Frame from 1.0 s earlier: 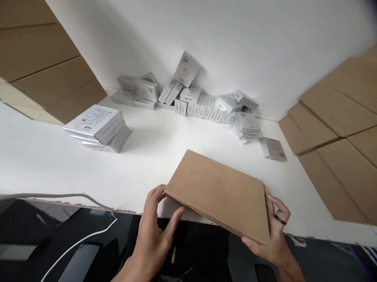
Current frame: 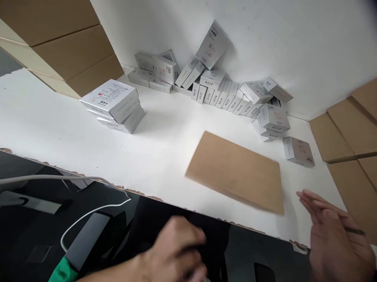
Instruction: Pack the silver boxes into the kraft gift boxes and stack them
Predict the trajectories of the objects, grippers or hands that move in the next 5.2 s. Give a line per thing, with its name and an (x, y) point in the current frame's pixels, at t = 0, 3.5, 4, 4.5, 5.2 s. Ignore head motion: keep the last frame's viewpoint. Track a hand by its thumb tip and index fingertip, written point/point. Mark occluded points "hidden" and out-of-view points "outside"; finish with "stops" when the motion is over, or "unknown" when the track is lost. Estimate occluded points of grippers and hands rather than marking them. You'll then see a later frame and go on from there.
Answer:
silver box: (115, 112) (118, 105) (210, 145) (224, 174) (226, 176)
left hand: (196, 235)/(195, 240) (140, 121)/(105, 103) (191, 126)/(176, 131) (220, 169)/(221, 163) (216, 193)/(239, 171)

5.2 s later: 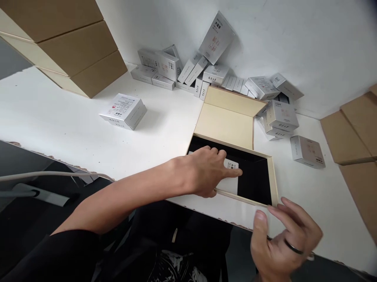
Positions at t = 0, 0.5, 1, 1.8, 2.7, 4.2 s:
kraft gift box: (233, 157) (232, 159) (226, 164) (229, 162) (226, 159) (230, 160)
silver box: (227, 176) (209, 170) (201, 169) stops
silver box: (123, 108) (123, 108) (123, 108) (204, 159) (241, 177) (241, 177)
silver box: (125, 121) (125, 121) (125, 121) (125, 121) (125, 121) (194, 153)
left hand: (217, 193)/(241, 171) (220, 198)/(219, 175) (158, 113)/(135, 98) (191, 177)/(203, 149) (156, 126)/(124, 108) (200, 193)/(205, 144)
right hand: (255, 209)/(265, 211) (238, 201)/(248, 196) (234, 200)/(248, 200) (231, 199)/(245, 199) (243, 211)/(257, 206) (240, 205)/(248, 197)

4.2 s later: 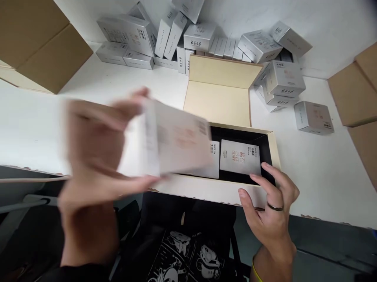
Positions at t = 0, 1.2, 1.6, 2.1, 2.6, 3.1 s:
kraft gift box: (227, 141) (225, 128) stops
silver box: (209, 162) (205, 161) (207, 160) (207, 161) (207, 160) (200, 159)
silver box: (177, 139) (248, 166) (247, 165) (247, 164) (247, 163) (250, 165)
left hand: (191, 187)/(188, 125) (222, 180)/(230, 145) (210, 179)/(227, 152) (200, 183)/(221, 160) (204, 181)/(221, 162) (238, 114)/(225, 90)
right hand: (242, 188)/(250, 178) (234, 184)/(235, 157) (238, 182)/(231, 159) (244, 180)/(243, 172) (245, 180)/(240, 172) (247, 197)/(231, 163)

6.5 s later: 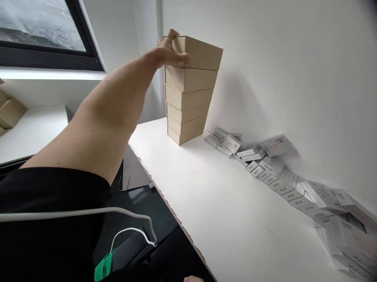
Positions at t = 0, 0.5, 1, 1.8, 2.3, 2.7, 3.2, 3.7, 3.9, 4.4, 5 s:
kraft gift box: (194, 53) (202, 60) (202, 60) hidden hidden hidden hidden hidden hidden hidden hidden
stack of silver boxes: (349, 247) (349, 247) (349, 247) (357, 246) (359, 249) (295, 232) (263, 240) (279, 249) (282, 254) (266, 242) (278, 242)
left hand: (188, 61)/(183, 39) (154, 93)/(149, 78) unknown

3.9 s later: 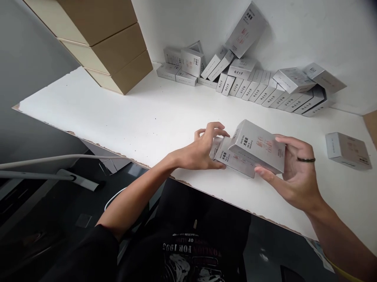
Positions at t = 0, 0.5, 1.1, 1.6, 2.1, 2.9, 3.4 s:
stack of silver boxes: (250, 149) (235, 148) (246, 141) (241, 145) (245, 149) (243, 165) (224, 147)
left hand: (225, 168)/(227, 134) (221, 165)/(219, 132) (215, 165)/(215, 133) (216, 169)/(215, 133) (248, 157)/(229, 132) (231, 168)/(265, 157) (218, 177)/(214, 127)
right hand: (256, 169)/(274, 141) (241, 167)/(246, 137) (253, 166)/(274, 125) (247, 167)/(264, 128) (240, 169)/(283, 136) (246, 188)/(234, 147) (224, 164)/(219, 138)

